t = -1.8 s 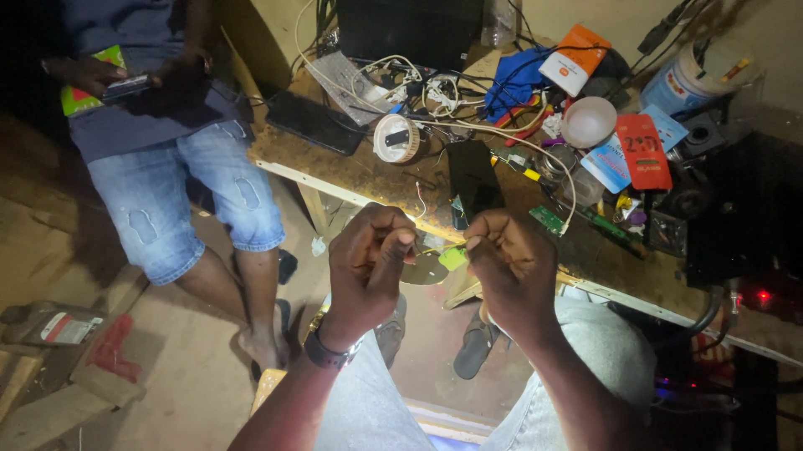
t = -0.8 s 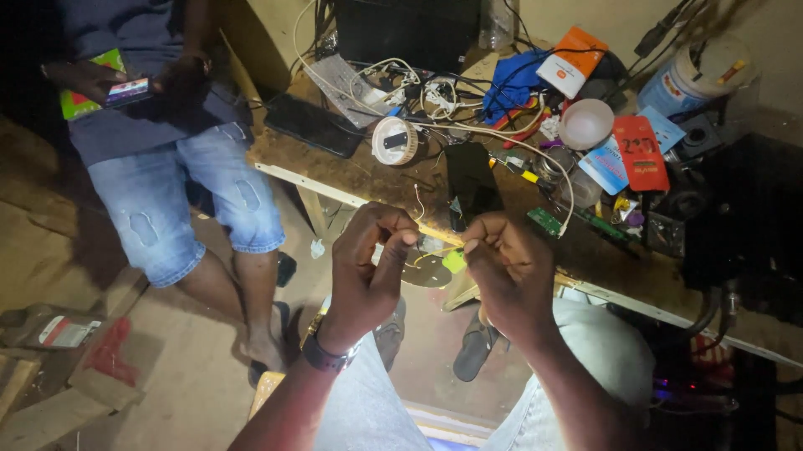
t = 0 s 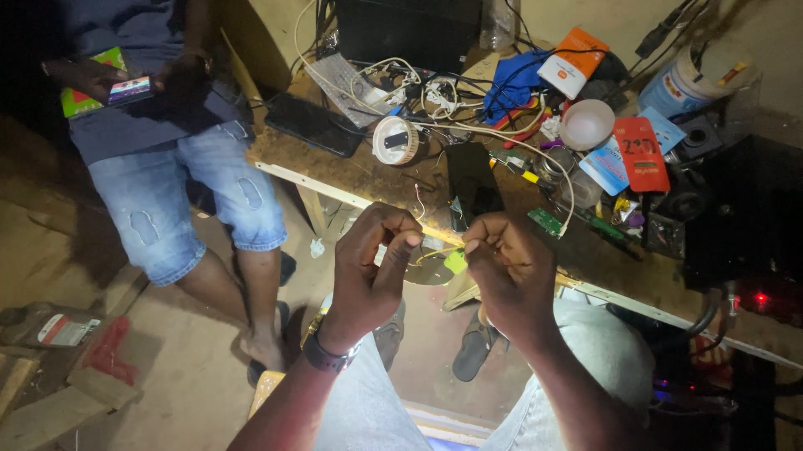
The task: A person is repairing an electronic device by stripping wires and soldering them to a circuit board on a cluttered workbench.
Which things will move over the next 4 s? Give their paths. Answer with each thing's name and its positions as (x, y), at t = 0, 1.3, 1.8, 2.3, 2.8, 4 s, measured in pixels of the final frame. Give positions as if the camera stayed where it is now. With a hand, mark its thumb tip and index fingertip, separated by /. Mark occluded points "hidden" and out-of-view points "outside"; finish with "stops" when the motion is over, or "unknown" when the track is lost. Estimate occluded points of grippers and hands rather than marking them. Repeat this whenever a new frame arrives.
right hand: (473, 247)/(467, 247) (472, 245)/(466, 244) (472, 248)/(464, 247) (471, 246)/(466, 246) (472, 246)/(465, 243) (456, 250)/(450, 247)

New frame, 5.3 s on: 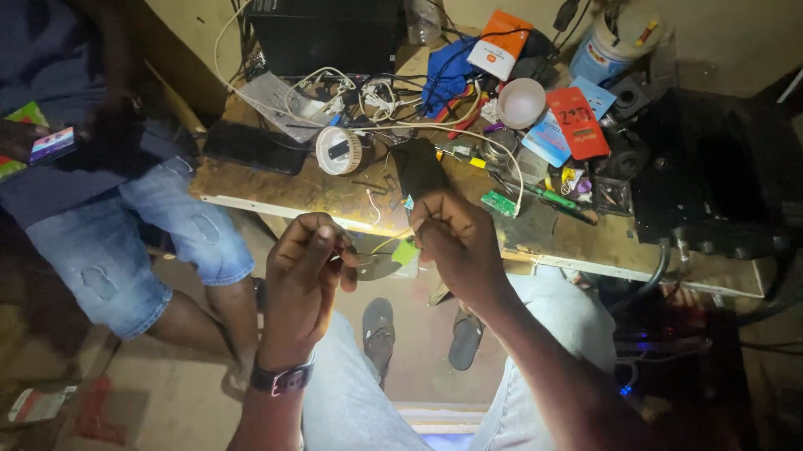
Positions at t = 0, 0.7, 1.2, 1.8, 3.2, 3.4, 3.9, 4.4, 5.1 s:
left hand: (328, 230)/(337, 231) (325, 229)/(333, 230) (325, 229)/(334, 230) (343, 240)/(355, 246) (337, 239)/(348, 244) stops
right hand: (421, 226)/(413, 226) (428, 215)/(420, 215) (428, 213)/(420, 213) (433, 209)/(427, 209) (434, 206)/(428, 208) (431, 210)/(428, 210) (433, 212)/(429, 212) (432, 213)/(427, 211) (429, 218)/(423, 215)

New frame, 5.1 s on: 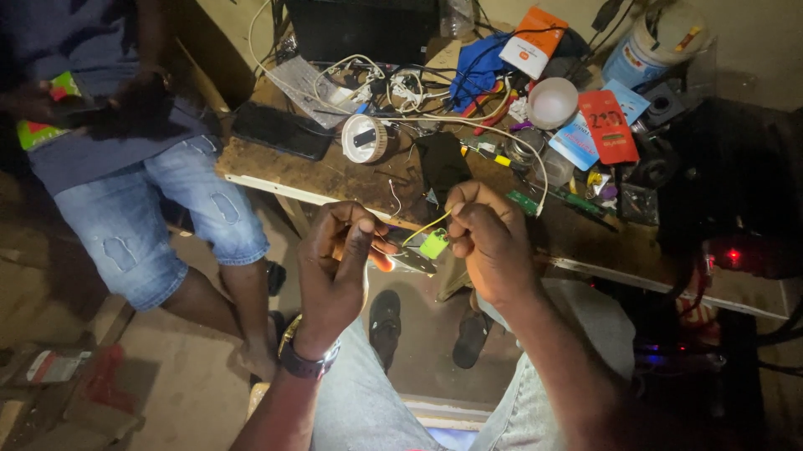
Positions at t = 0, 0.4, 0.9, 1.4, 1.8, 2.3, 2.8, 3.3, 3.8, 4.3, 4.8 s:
round LED board with wires and small green battery: (410, 259) (412, 259) (408, 259) (412, 256) (413, 256) (413, 256) (413, 256) (412, 256) (405, 255) (397, 257) (395, 253)
left hand: (362, 223)/(375, 228) (363, 222)/(374, 227) (362, 219)/(373, 226) (361, 220)/(374, 226) (366, 222)/(377, 230) (366, 222)/(377, 229) (368, 222)/(377, 229) (366, 223)/(377, 229) (363, 219)/(371, 220) (361, 218)/(367, 217) (357, 216)/(361, 212)
right hand: (456, 210)/(449, 207) (458, 209)/(451, 207) (453, 210)/(447, 207) (459, 209)/(451, 206) (459, 209)/(452, 206) (460, 211)/(452, 210) (460, 212)/(452, 210) (458, 212)/(452, 212) (456, 212)/(446, 207) (448, 207)/(443, 194) (487, 184)/(482, 171)

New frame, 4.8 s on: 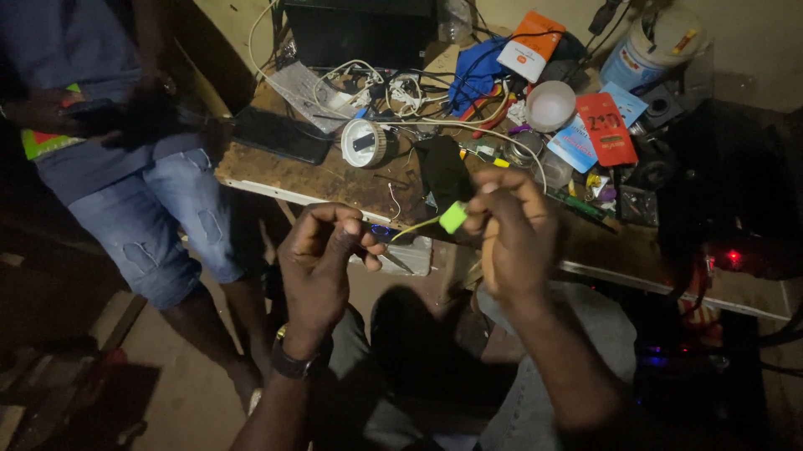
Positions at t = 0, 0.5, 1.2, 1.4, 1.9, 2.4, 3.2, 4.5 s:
round LED board with wires and small green battery: (394, 257) (382, 254) (391, 281) (396, 279) (406, 273) (406, 273) (408, 273) (374, 281)
left hand: (355, 220)/(360, 216) (355, 223)/(360, 218) (383, 239)/(391, 229) (392, 243)/(396, 234) (407, 251)/(407, 241) (403, 248)/(405, 247) (402, 257)/(406, 254) (366, 237)/(370, 234)
right hand: (485, 187)/(480, 174) (463, 197)/(465, 180) (407, 241)/(407, 229) (399, 248)/(397, 238) (419, 239)/(416, 245) (416, 243)/(414, 247) (426, 240)/(427, 253) (394, 278)/(404, 270)

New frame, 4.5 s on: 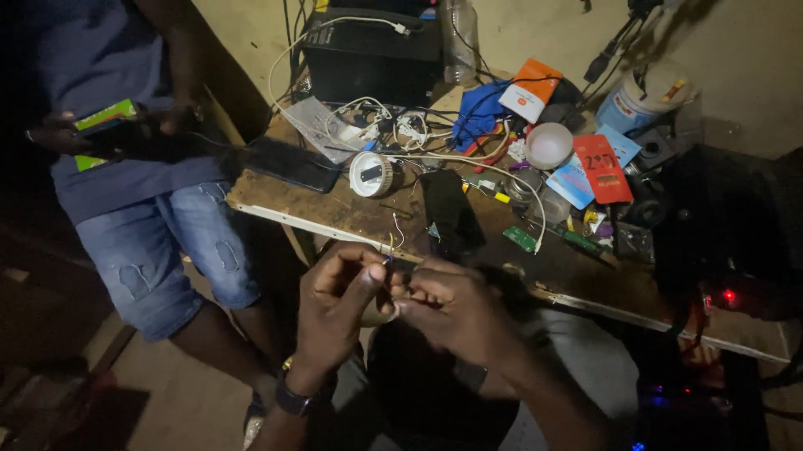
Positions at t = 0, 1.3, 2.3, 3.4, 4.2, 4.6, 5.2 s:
round LED board with wires and small green battery: (379, 309) (389, 283) (392, 289) (393, 298) (371, 291) (380, 291) (397, 292)
left hand: (373, 266)/(377, 263) (393, 293)/(357, 211) (405, 308)/(378, 218) (370, 290)/(399, 233) (349, 249)/(409, 244) (366, 269)/(419, 240) (385, 266)/(417, 252)
right hand: (398, 307)/(408, 299) (426, 278)/(424, 281) (420, 283)/(413, 270) (448, 262)/(442, 256) (434, 284)/(428, 269) (424, 286)/(423, 272) (439, 267)/(439, 251)

